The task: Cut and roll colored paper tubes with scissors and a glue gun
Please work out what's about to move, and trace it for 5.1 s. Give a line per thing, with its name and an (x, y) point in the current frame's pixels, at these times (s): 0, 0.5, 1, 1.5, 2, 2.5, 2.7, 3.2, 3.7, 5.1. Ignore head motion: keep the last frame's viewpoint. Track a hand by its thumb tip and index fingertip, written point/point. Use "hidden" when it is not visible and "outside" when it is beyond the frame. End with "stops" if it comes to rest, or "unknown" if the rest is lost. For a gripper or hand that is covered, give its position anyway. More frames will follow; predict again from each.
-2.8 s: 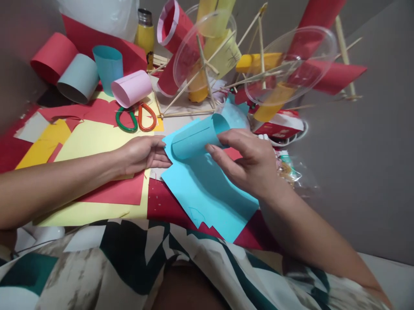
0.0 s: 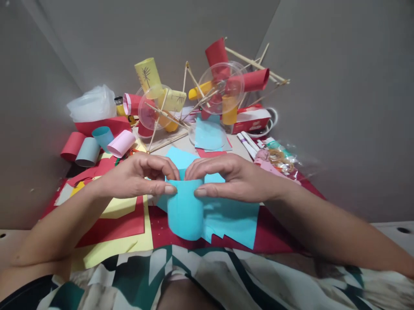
large light blue paper tube: (185, 208) (188, 159) (189, 165) (193, 190) (187, 160) (174, 143) (181, 148) (187, 152) (190, 152) (184, 149)
left hand: (178, 191)/(170, 192) (188, 174)/(186, 177) (185, 181)/(190, 181) (180, 167)/(175, 173) (170, 146)/(167, 154) (161, 138)/(157, 145) (171, 145)/(165, 150) (177, 158)/(174, 161) (180, 154)/(175, 160) (175, 151)/(172, 157)

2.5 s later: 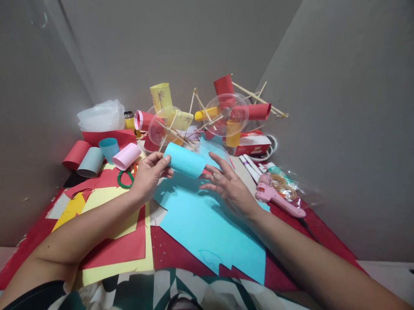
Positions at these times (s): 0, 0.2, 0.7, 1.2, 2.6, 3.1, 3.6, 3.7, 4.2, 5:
large light blue paper tube: (185, 161) (190, 166) (196, 170) (199, 171) (195, 168) (183, 175) (172, 181) (171, 182) (170, 183) (199, 217)
left hand: (174, 155)/(167, 161) (182, 163)/(175, 167) (186, 176)/(182, 178) (190, 172)/(183, 178) (186, 170)/(181, 175) unknown
right hand: (210, 172)/(206, 151) (204, 173)/(206, 155) (206, 172)/(200, 175) (205, 177)/(201, 175) (214, 171)/(210, 181) (205, 173)/(204, 177) (203, 177)/(201, 182) (202, 179)/(199, 183) (193, 201)/(184, 196) (202, 207)/(196, 190)

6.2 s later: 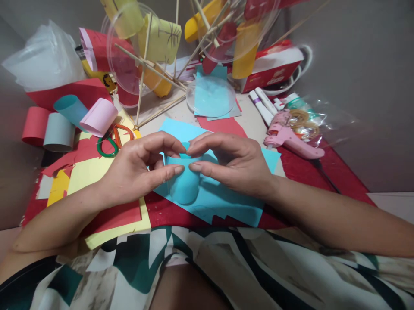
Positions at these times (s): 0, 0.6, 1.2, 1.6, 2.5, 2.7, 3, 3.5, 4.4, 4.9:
large light blue paper tube: (182, 176) (171, 134) (162, 124) (180, 145) (193, 204) (194, 198) (189, 193) (187, 192) (177, 185) (180, 186)
left hand: (186, 170)/(183, 160) (153, 122)/(144, 111) (162, 137)/(159, 121) (187, 175)/(193, 169) (183, 195)/(175, 191) (182, 184)/(168, 176) (189, 174)/(170, 167) (185, 185)/(179, 161) (187, 182)/(182, 156) (186, 180)/(179, 161)
right hand: (189, 166)/(186, 158) (209, 125)/(205, 114) (208, 125)/(211, 128) (194, 142)/(193, 134) (187, 155)/(183, 160) (215, 125)/(206, 129) (195, 173)/(188, 152) (193, 177)/(190, 157) (191, 180)/(192, 160) (192, 174)/(191, 164)

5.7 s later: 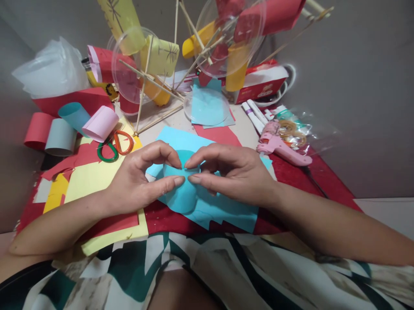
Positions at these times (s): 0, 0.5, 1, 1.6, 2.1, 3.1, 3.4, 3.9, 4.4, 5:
large light blue paper tube: (181, 184) (183, 184) (184, 182) (182, 160) (179, 190) (177, 192) (177, 203) (173, 205) (174, 203) (173, 177)
left hand: (182, 182)/(178, 168) (188, 180)/(181, 170) (183, 179)/(178, 169) (176, 168)/(171, 151) (174, 173)/(179, 166) (177, 184)/(177, 168) (181, 188)/(179, 171) (181, 195)/(180, 179) (181, 196)/(178, 185) (167, 165)/(163, 146)
right hand: (190, 178)/(184, 171) (189, 174)/(186, 172) (190, 174)/(185, 172) (193, 175)/(185, 166) (196, 178)/(192, 157) (192, 156)/(205, 155) (195, 165)/(198, 167) (180, 196)/(189, 175) (181, 191)/(185, 186) (188, 170)/(185, 164)

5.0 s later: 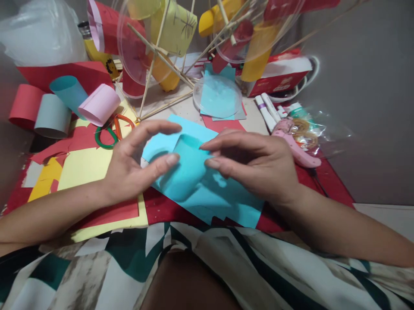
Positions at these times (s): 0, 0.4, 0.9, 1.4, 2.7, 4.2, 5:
large light blue paper tube: (183, 169) (177, 139) (147, 147) (146, 150) (149, 151) (152, 156) (153, 154)
light blue paper sheet with cut edges: (210, 183) (210, 183) (210, 183) (210, 183) (204, 176) stops
left hand: (177, 155)/(173, 133) (153, 120)/(151, 121) (156, 129)/(153, 127) (157, 129)/(153, 130) (158, 133)/(159, 138) (162, 145)/(155, 150) (162, 149)/(160, 150)
right hand: (201, 162)/(198, 155) (194, 147)/(195, 148) (160, 154)/(158, 157) (157, 158)/(153, 163) (163, 164)/(157, 168) (164, 173)/(156, 177) (162, 171)/(159, 172)

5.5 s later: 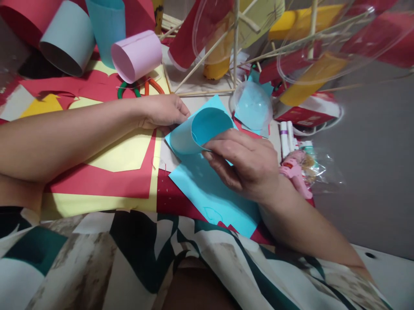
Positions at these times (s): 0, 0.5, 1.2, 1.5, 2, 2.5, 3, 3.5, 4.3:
large light blue paper tube: (201, 131) (199, 133) (204, 136) (205, 136) (210, 138) (207, 139) stops
light blue paper sheet with cut edges: (212, 176) (214, 174) (217, 175) (218, 175) (222, 173) stops
left hand: (192, 132)/(188, 132) (197, 132)/(189, 131) (192, 130)/(189, 131) (196, 127)/(188, 130) (209, 101)/(209, 120) (209, 90)/(214, 119) (209, 93)/(210, 120) (208, 99)/(208, 122) (204, 99)/(208, 122)
right hand: (205, 153)/(199, 156) (204, 157)/(200, 158) (227, 156)/(233, 120) (228, 132)/(238, 94) (228, 132)/(219, 124) (231, 128)/(214, 121) (230, 125)/(215, 120) (227, 125)/(208, 122) (227, 123)/(207, 126)

